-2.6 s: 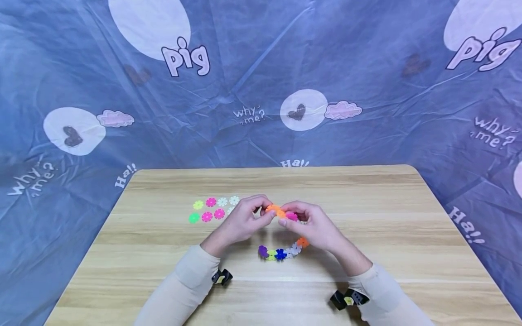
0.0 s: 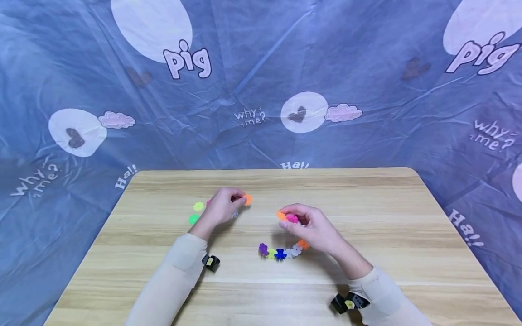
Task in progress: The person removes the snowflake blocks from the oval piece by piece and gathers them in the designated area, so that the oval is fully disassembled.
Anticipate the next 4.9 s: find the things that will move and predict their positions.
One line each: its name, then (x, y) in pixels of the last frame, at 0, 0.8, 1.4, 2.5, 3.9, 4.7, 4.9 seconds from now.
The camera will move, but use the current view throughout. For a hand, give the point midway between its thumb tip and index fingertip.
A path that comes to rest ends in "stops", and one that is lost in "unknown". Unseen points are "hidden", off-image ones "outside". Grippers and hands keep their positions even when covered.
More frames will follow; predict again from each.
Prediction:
left hand: (250, 201) (252, 201) (249, 200) (255, 203) (275, 215) stops

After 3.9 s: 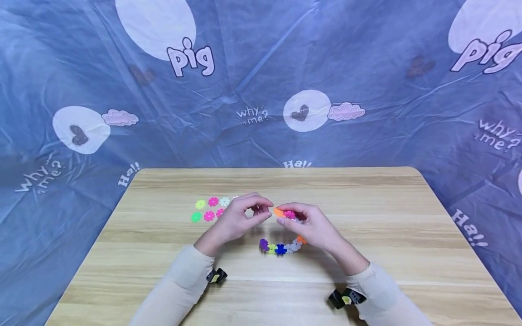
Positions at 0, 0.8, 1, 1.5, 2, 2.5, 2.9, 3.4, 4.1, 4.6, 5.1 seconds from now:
orange snowflake block: (278, 213) (277, 212) (276, 213) (274, 213) (274, 216) (274, 217) (274, 216) (273, 217) (259, 202) (256, 202) (251, 203)
left hand: (277, 213) (277, 215) (277, 215) (280, 216) (279, 219) (279, 220) (281, 220) (280, 222) (267, 208) (262, 206) (254, 205)

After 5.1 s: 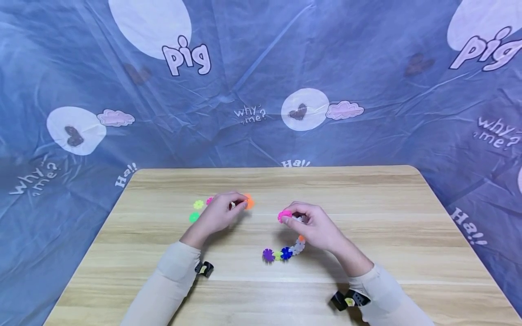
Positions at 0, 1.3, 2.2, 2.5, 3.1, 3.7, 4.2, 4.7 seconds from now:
left hand: (252, 205) (249, 210) (260, 209) (267, 214) (276, 219) (280, 221) (278, 221) (275, 219)

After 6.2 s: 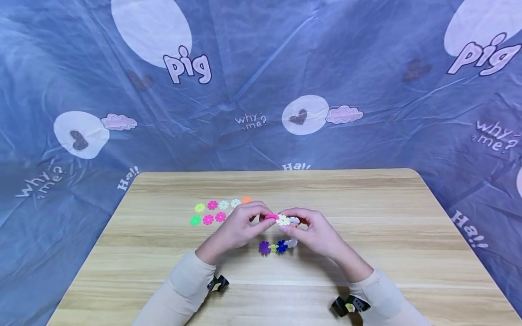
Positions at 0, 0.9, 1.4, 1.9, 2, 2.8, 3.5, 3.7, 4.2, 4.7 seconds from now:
pink snowflake block: (272, 216) (270, 219) (269, 220) (268, 219) (267, 219) (260, 218) (250, 222) (249, 222) (242, 226) (232, 225)
left hand: (281, 224) (278, 227) (277, 227) (277, 226) (277, 226) (268, 223) (256, 226) (255, 227) (246, 230) (236, 231)

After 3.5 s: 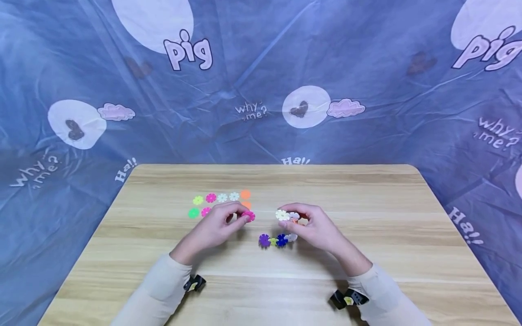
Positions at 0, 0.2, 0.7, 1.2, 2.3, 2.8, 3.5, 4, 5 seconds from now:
pink snowflake block: (249, 216) (248, 216) (240, 220) (230, 219) (209, 224) (196, 227) (190, 226) (190, 227) hidden
left hand: (255, 219) (254, 220) (245, 224) (234, 224) (212, 228) (199, 231) (190, 230) (189, 227) (206, 217)

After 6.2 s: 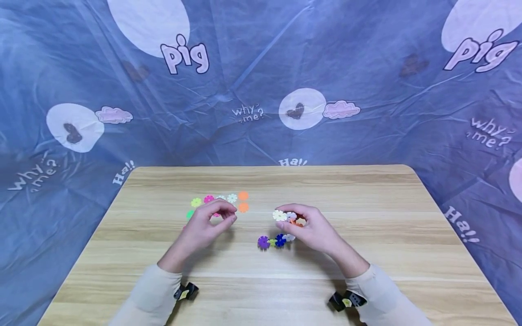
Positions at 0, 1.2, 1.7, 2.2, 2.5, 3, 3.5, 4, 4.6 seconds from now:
left hand: (240, 218) (269, 221) (274, 222) stops

